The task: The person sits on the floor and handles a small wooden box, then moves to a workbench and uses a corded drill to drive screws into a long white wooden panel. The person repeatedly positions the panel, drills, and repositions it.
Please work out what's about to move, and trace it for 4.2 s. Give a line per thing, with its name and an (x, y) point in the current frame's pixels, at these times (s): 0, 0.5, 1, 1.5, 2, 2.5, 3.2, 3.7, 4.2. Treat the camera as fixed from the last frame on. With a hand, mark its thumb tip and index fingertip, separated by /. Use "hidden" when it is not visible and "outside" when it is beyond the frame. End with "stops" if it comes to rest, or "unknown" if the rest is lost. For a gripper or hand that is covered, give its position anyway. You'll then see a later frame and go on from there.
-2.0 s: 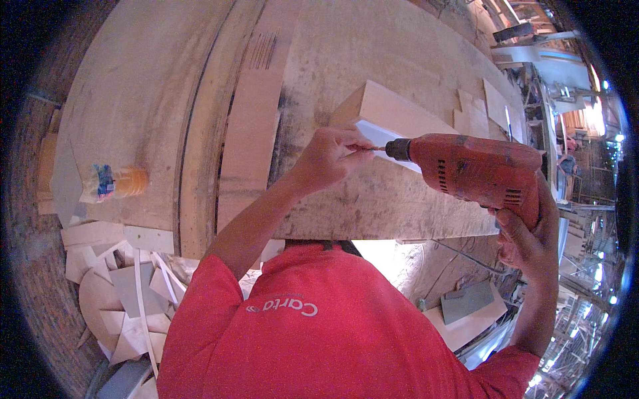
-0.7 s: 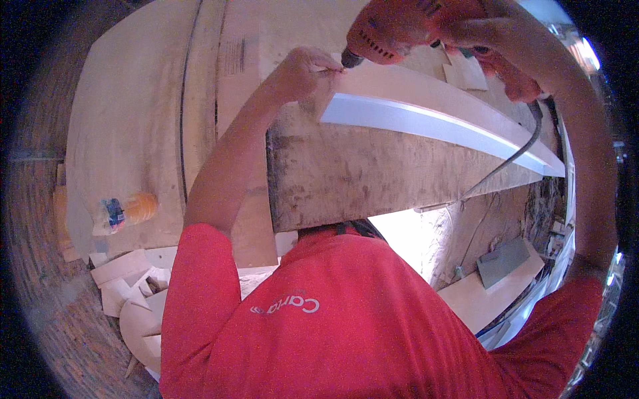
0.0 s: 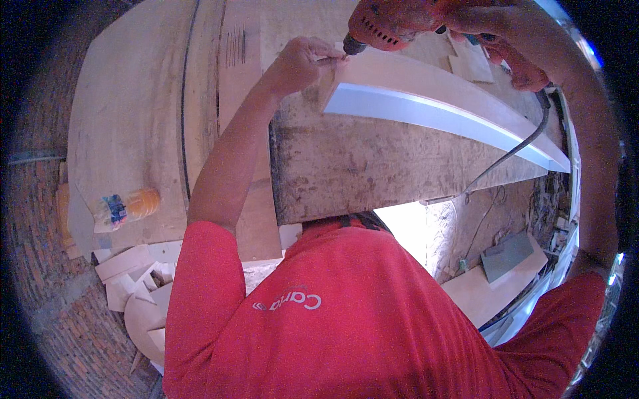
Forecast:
left hand: (339, 64)/(343, 58) (337, 66)/(340, 58) (341, 65)/(344, 59) (335, 67)/(342, 59) (343, 59)/(347, 42) outside/(429, 7) outside/(419, 4) outside/(411, 7) outside/(403, 10)
right hand: (457, 25)/outside (453, 22)/outside (456, 21)/outside (458, 20)/outside (457, 24)/outside (453, 28)/outside (443, 28)/outside (435, 24)/outside (431, 23)/outside

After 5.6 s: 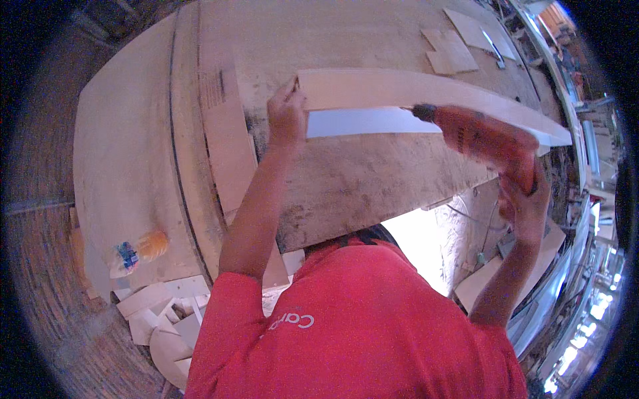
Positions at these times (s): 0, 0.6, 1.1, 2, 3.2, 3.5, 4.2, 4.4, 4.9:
red corded drill: (487, 142) (509, 230) (514, 239) (516, 251) (520, 226) (527, 225) (530, 232) (530, 237) (523, 255)
long white-lined wooden box panel: (439, 100) (481, 121) (484, 112) (477, 98) (440, 67) (461, 71) (455, 75) (455, 73) (441, 63)
left hand: (297, 93)/(291, 83) (453, 144)/(446, 148) (435, 88)/(431, 83) (398, 59)/(396, 59) (476, 92)/(463, 96) (486, 88)/(468, 85) (482, 76)/(473, 70) (482, 73)/(474, 66) (436, 35)/(431, 30)
right hand: (504, 171)/(516, 153) (506, 249)/(514, 240) (510, 253)/(517, 245) (512, 263)/(519, 260) (519, 226)/(521, 223) (524, 210)/(526, 205) (529, 214)/(530, 208) (528, 220)/(530, 215) (522, 247)/(525, 244)

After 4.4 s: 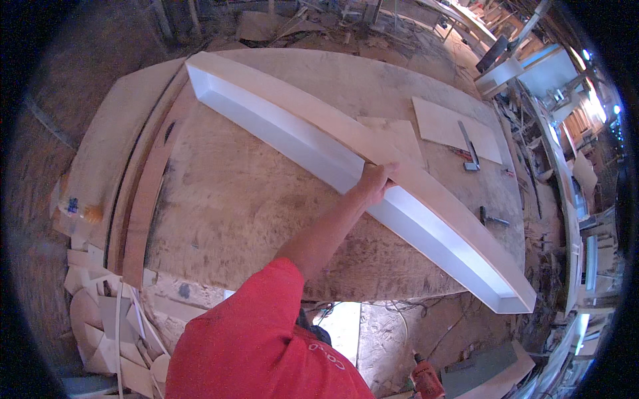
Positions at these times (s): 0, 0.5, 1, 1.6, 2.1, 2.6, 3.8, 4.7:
red corded drill: (427, 381) outside (392, 393) (392, 355) (375, 352) (350, 361) (459, 365) (459, 354)
long white-lined wooden box panel: (379, 167) (372, 154) (366, 151) (386, 178) (386, 178) (386, 178) (440, 232) (430, 214)
left hand: (398, 164)/(394, 156) (359, 119)/(358, 114) (303, 78)/(306, 87) (174, 206)/(175, 204) (200, 246)/(199, 239) (188, 237)/(191, 236) (480, 310)/(495, 280) (463, 290)/(480, 262)
right hand: (431, 360)/(442, 354) (402, 391)/(416, 387) outside (390, 374)/(406, 359) (374, 375)/(390, 359) (344, 381)/(370, 366) (454, 380)/(470, 369) (453, 369)/(467, 363)

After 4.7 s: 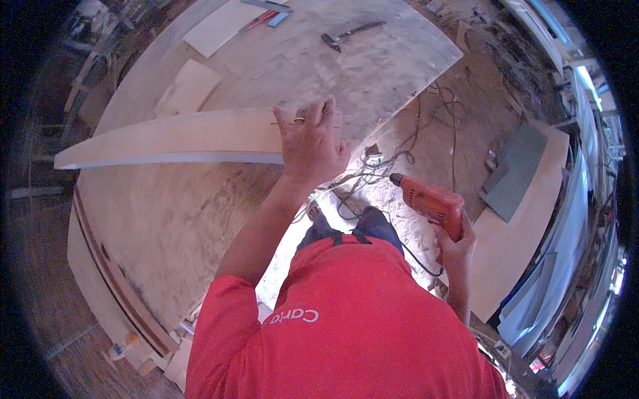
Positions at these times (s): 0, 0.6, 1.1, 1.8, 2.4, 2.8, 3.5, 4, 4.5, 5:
red corded drill: (433, 203) (464, 144) (460, 150) (491, 158) (384, 87) (374, 86) (396, 86) (400, 77) (395, 84) (393, 95)
small screw: (284, 123) (293, 149) (345, 156) (353, 152) (339, 126) (335, 131) (341, 139) hidden hidden hidden
left hand: (340, 143)/(327, 99) (300, 152)/(291, 134) (330, 156)/(338, 148) (340, 157)/(345, 154) (336, 132)/(338, 125) (330, 134)/(332, 129) (333, 144)/(333, 124) (384, 62)/(409, 65) (375, 72)/(401, 66) (369, 91)/(396, 72)
right hand: (436, 228)/(456, 206) (489, 177)/(491, 148) (494, 184)/(488, 150) (519, 201)/(528, 162) (445, 115)/(425, 43) (424, 106)/(404, 37) (423, 109)/(402, 60) (411, 121)/(381, 65) (417, 120)/(386, 65) (408, 122)/(375, 68)

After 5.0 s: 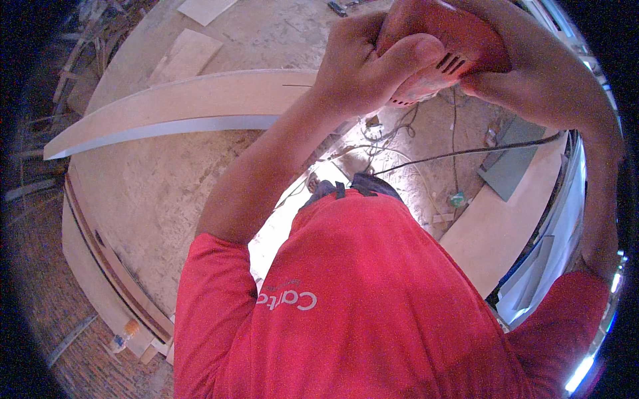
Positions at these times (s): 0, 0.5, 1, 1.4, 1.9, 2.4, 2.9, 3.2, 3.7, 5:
red corded drill: (449, 52) (440, 55) (444, 64) (413, 53) (419, 52) (480, 57) (427, 43) (369, 47) stops
long white-lined wooden box panel: (186, 105) (186, 105) (186, 105) (186, 105) (186, 105) (200, 111) (192, 110) (192, 110) (192, 110) (220, 144)
left hand: (434, 41)/(440, 35) (424, 54)/(428, 33) (404, 65)/(397, 40) (385, 66)/(363, 63) (415, 75)/(383, 42) (348, 124)/(342, 107) (332, 140)/(318, 132) (316, 207)/(301, 209) (284, 214)/(274, 216) (286, 204)/(278, 203)
right hand: (472, 78)/(431, 24) (467, 92)/(426, 37) (479, 105)/(440, 50) (513, 109)/(461, 65) (497, 114)/(468, 55) (498, 81)/(498, 71) (443, 56)/(438, 55) (383, 46)/(379, 52) (373, 77)/(369, 42) (435, 194)/(435, 167)

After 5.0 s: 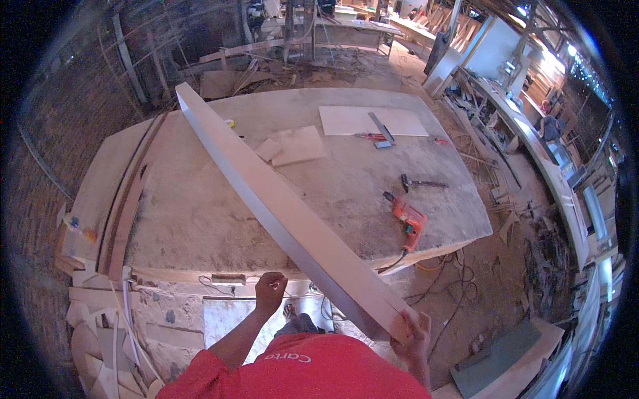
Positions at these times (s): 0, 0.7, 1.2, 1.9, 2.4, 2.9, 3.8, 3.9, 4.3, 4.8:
long white-lined wooden box panel: (280, 209) (275, 213) (286, 211) (303, 253) (324, 302) (292, 295) (319, 144) (324, 135) (339, 135) (365, 184)
left hand: (284, 280)/(279, 276) (242, 251)/(254, 255) (225, 156)/(242, 162) (293, 240)/(297, 240) (355, 316)/(358, 309) (264, 313)/(299, 307) (259, 263)/(257, 238) (254, 263)/(251, 231) (236, 274)/(210, 210) (254, 308)/(231, 245)
right hand: (394, 337)/(403, 312) (415, 355)/(443, 322) (349, 302)/(380, 254) (362, 350)/(397, 299) (384, 354)/(377, 322) (391, 389)/(396, 344) (382, 313)/(390, 269) (376, 309)/(381, 271) (348, 303)/(354, 275) (459, 305)/(485, 266)

